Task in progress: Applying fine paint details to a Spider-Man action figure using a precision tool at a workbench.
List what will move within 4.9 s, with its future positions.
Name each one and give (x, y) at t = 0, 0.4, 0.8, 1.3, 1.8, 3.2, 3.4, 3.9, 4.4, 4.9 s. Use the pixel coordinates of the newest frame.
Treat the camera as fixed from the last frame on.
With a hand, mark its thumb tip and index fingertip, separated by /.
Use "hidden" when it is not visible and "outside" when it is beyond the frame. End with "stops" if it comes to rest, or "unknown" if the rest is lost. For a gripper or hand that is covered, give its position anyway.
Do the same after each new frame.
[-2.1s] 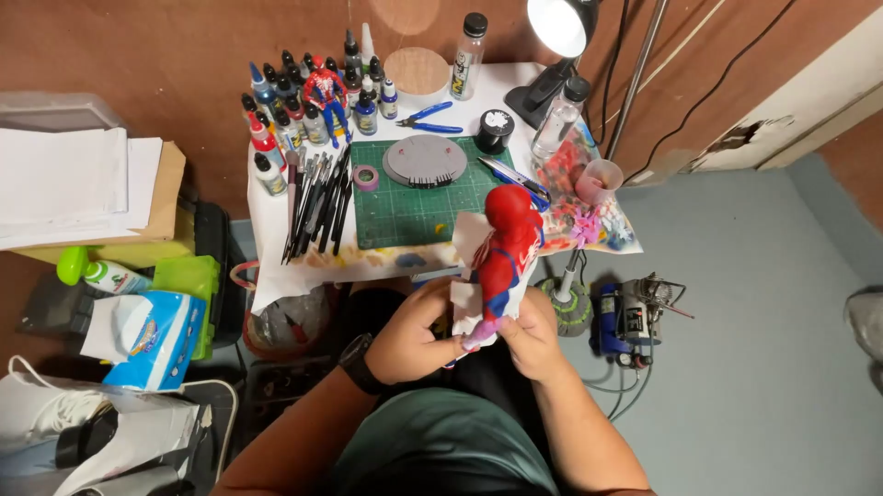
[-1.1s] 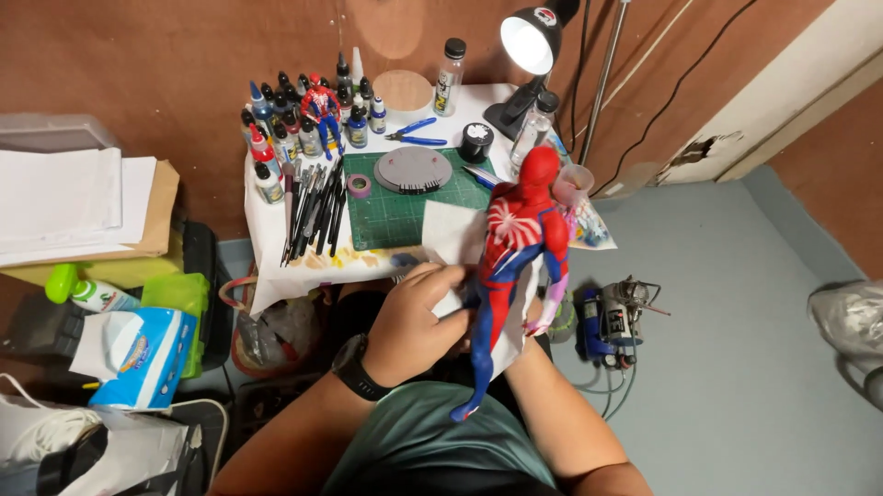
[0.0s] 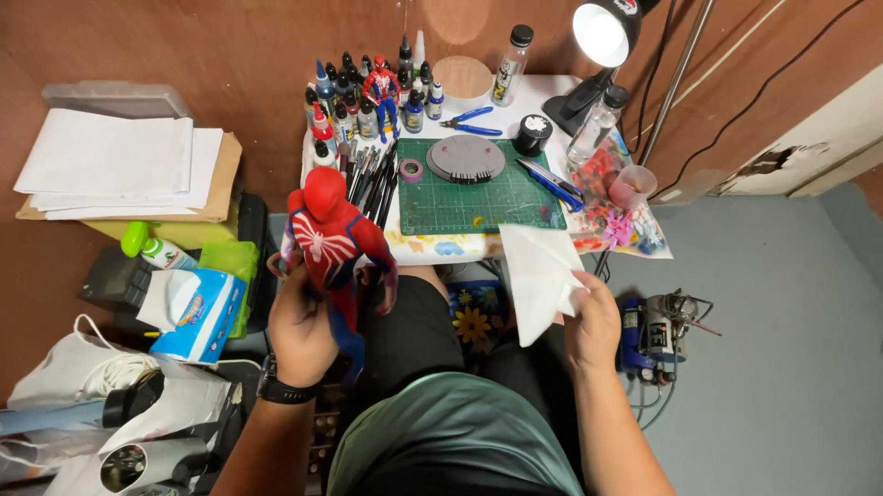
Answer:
large Spider-Man figure: (335, 269) (343, 262) (402, 219) (475, 210) (483, 218) (459, 235) (449, 233) (469, 241) (473, 256) (471, 266)
white paper tissue: (541, 276) (476, 128) (447, 124) stops
left hand: (329, 280)/(326, 265) (335, 291)/(316, 256) (389, 268)/(361, 240) (462, 282)/(461, 243) (475, 274)/(477, 257) (486, 297)/(470, 243) (478, 286)/(486, 259) (478, 310)/(497, 274) (482, 309)/(481, 276) (457, 293)/(430, 244)
right hand: (576, 293)/(576, 276) (493, 163)/(515, 127) (436, 296)/(433, 263) (487, 290)/(473, 285) (489, 300)/(481, 285) (460, 321)/(475, 310) (447, 327)/(463, 307) (527, 328)/(527, 315) (534, 319)/(534, 305) (537, 312)/(527, 294)

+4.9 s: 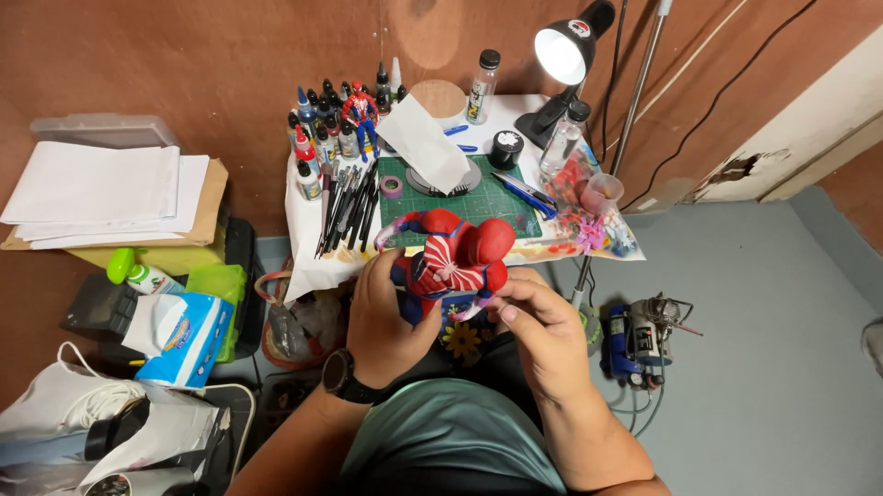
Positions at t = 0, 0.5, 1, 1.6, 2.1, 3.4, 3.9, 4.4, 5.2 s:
large Spider-Man figure: (441, 269) (440, 272) (439, 275) (256, 270) (249, 308) (275, 260) (287, 242) (310, 225) (374, 206)
black precision tweezers: hidden hidden hidden hidden hidden hidden (353, 206) (391, 154) (493, 180)
left hand: (430, 296)/(401, 249) (420, 292)/(393, 248) (424, 293)/(397, 251) (299, 309)/(281, 281) (283, 351)/(247, 309) (301, 298)/(276, 264) (310, 280)/(293, 251) (337, 267)/(311, 236) (389, 262)/(332, 216)
right hand: (504, 308)/(495, 291) (506, 301)/(490, 290) (491, 308)/(485, 293) (438, 231)/(434, 224) (367, 209)/(358, 205) (358, 210)/(361, 211) (358, 199)/(363, 199) (392, 161)/(397, 159) (503, 181)/(498, 171)

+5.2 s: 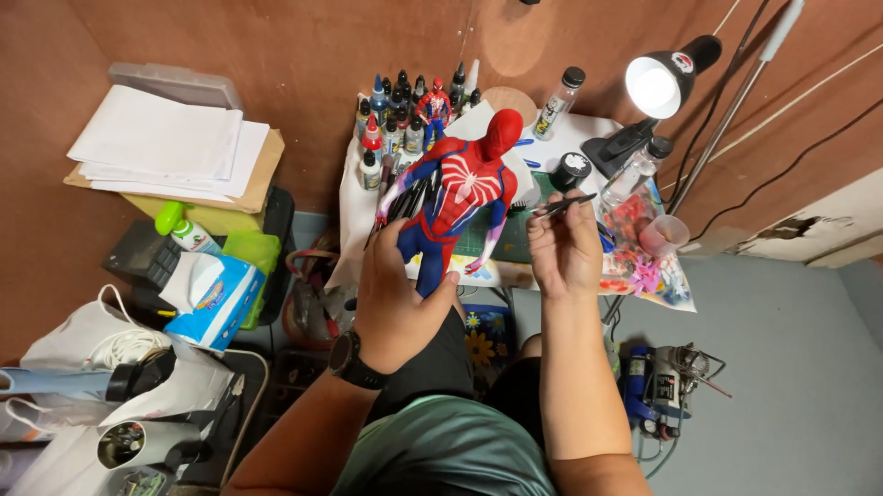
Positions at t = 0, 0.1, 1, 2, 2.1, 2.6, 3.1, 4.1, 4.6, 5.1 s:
large Spider-Man figure: (448, 214) (449, 206) (546, 189) (595, 175) (594, 175) (590, 175) (570, 172) (607, 172) (605, 174) (560, 220)
black precision tweezers: (563, 204) (570, 211) (554, 284) (586, 281) (587, 282) (581, 281) (597, 286) (646, 305) (653, 305) (675, 311)
left hand: (452, 272)/(404, 216) (454, 266)/(405, 211) (542, 248)/(498, 194) (596, 245)/(553, 187) (597, 246)/(553, 188) (595, 245)/(548, 187) (579, 228)/(552, 185) (588, 214)/(614, 197) (584, 218)/(623, 194) (558, 283)/(545, 224)
right hand: (575, 207)/(570, 195) (582, 216)/(579, 205) (522, 287)/(527, 271) (555, 271)/(567, 257) (559, 271)/(568, 253) (556, 274)/(565, 256) (573, 278)/(577, 260) (621, 297)/(618, 280) (628, 298)/(625, 280) (729, 310)/(686, 289)

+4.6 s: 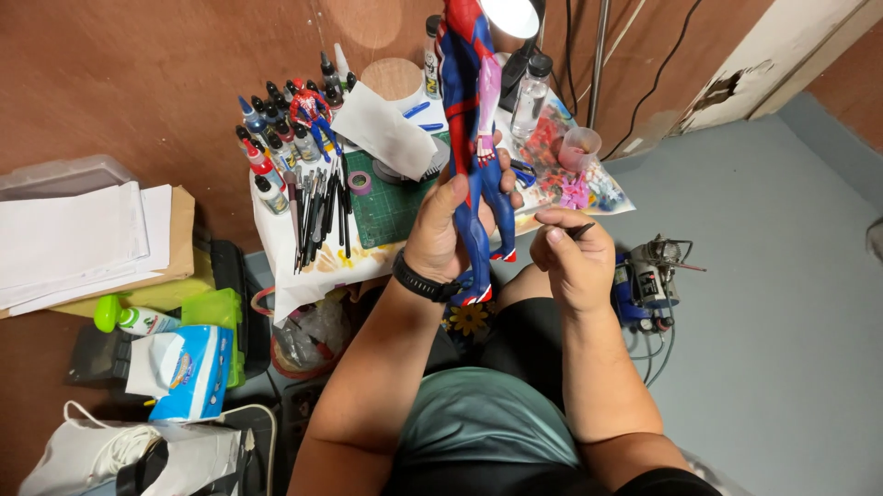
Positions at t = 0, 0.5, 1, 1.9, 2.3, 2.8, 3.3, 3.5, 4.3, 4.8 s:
large Spider-Man figure: (469, 127) (462, 182) (466, 201) (480, 225) (484, 229) (486, 232) (489, 229) (490, 228) (496, 223) (506, 230)
black precision tweezers: (575, 230) (599, 228) (603, 206) (596, 236) (583, 234) (573, 230) (615, 232) (599, 236) (575, 247) (570, 255)
left hand: (463, 178)/(499, 138) (481, 244)/(452, 190) (492, 255)/(455, 204) (481, 288)/(480, 233) (485, 291)/(488, 238) (490, 293)/(482, 233) (496, 288)/(463, 223) (498, 286)/(460, 221) (495, 286)/(454, 226) (498, 279)/(453, 230)
right hand: (551, 232)/(543, 216) (645, 208)/(601, 203) (631, 204)/(609, 195) (626, 229)/(604, 225) (611, 228)/(588, 226) (597, 221)/(577, 221) (647, 218)/(626, 214) (575, 232)/(578, 217) (551, 237)/(553, 237) (548, 238)/(550, 239)

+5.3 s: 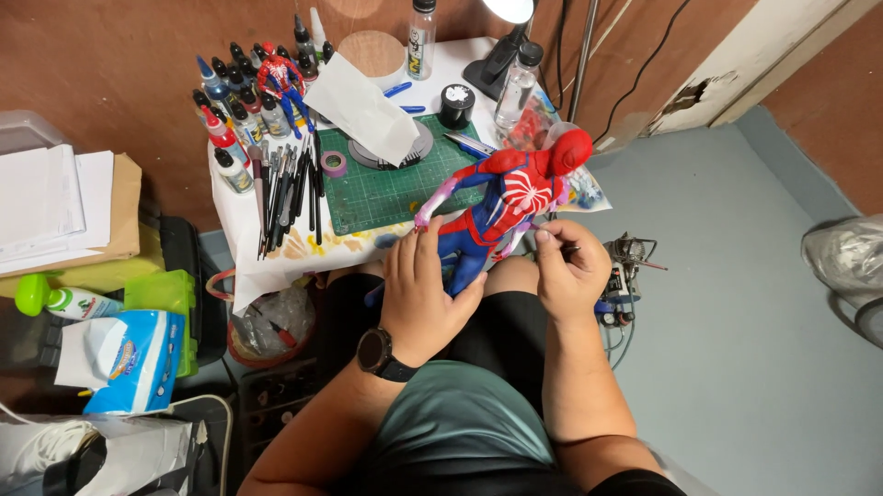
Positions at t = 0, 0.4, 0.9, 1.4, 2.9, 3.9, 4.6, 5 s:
large Spider-Man figure: (494, 218) (488, 213) (484, 210) (483, 211) (483, 212) (478, 212) stops
black precision tweezers: (559, 241) (561, 241) (555, 243) (553, 244) (547, 248) (543, 252) (540, 257) (540, 261)
right hand: (542, 227)/(542, 229) (541, 227)/(542, 225) (535, 230)/(538, 231) (532, 231)/(534, 233) (528, 234)/(529, 236) (525, 238)/(523, 242) (523, 242)/(523, 246) (522, 245)/(521, 249)

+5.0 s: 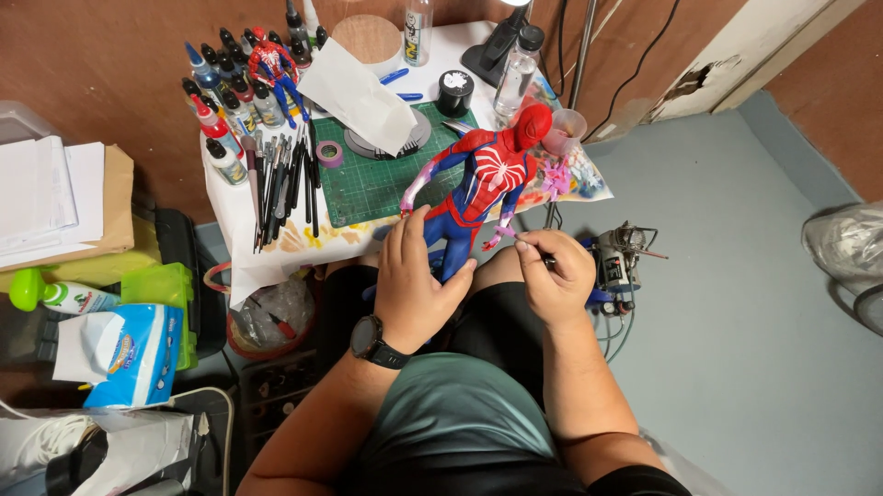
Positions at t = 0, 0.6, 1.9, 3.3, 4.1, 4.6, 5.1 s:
large Spider-Man figure: (472, 201) (469, 200) (451, 190) (399, 206) (431, 218) (439, 220) (430, 211)
black precision tweezers: (541, 252) (541, 257) (535, 268) (587, 166) (509, 249) stops
small pink masking tape piece: (506, 231) (504, 236) (499, 250) (560, 168) hidden hidden hidden
left hand: (469, 264)/(425, 206) (467, 264)/(422, 206) (455, 254)/(409, 199) (422, 268)/(362, 210) (438, 271)/(377, 222) (442, 272)/(382, 224) (439, 273)/(388, 215)
right hand: (523, 237)/(522, 240) (522, 239)/(520, 242) (515, 252)/(512, 254) (566, 172)/(592, 166) (480, 239)/(489, 230) (478, 233)/(479, 231) (485, 240)/(484, 242)

